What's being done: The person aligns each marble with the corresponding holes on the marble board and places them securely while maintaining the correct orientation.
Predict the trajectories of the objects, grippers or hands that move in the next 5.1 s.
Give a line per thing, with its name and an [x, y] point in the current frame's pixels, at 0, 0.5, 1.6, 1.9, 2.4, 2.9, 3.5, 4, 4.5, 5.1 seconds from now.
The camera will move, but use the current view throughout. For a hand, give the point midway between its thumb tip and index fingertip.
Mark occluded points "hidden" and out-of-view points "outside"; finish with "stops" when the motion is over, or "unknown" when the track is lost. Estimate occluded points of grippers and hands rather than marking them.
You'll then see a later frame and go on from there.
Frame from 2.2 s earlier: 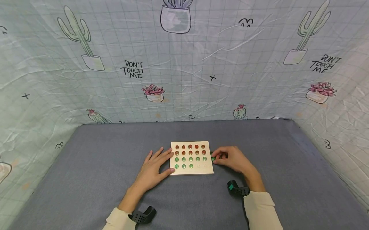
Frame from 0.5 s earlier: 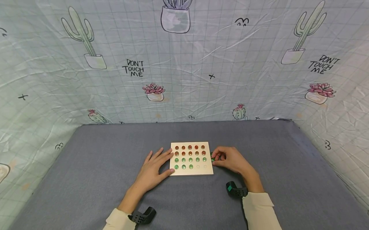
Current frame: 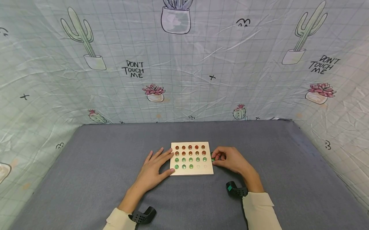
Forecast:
green glass marble: [213, 160] [213, 159] [205, 162] [201, 164] [199, 164] stops
right hand: [212, 162] [211, 161] [203, 165] [199, 166] [197, 167] [196, 167] [197, 168] [197, 167] [202, 164] [206, 161]

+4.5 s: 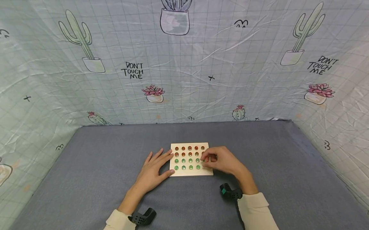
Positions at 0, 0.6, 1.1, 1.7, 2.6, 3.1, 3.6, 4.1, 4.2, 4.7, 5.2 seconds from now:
right hand: [201, 164] [205, 161] [210, 159] stops

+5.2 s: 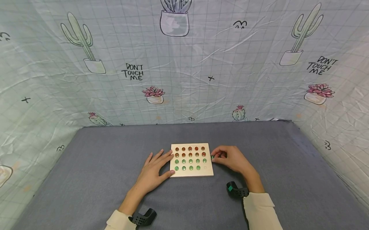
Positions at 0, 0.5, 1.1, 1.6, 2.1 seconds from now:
green glass marble: [212, 157] [210, 159] [207, 162] [206, 165] hidden
right hand: [211, 159] [208, 161] [206, 165] [205, 167] unknown

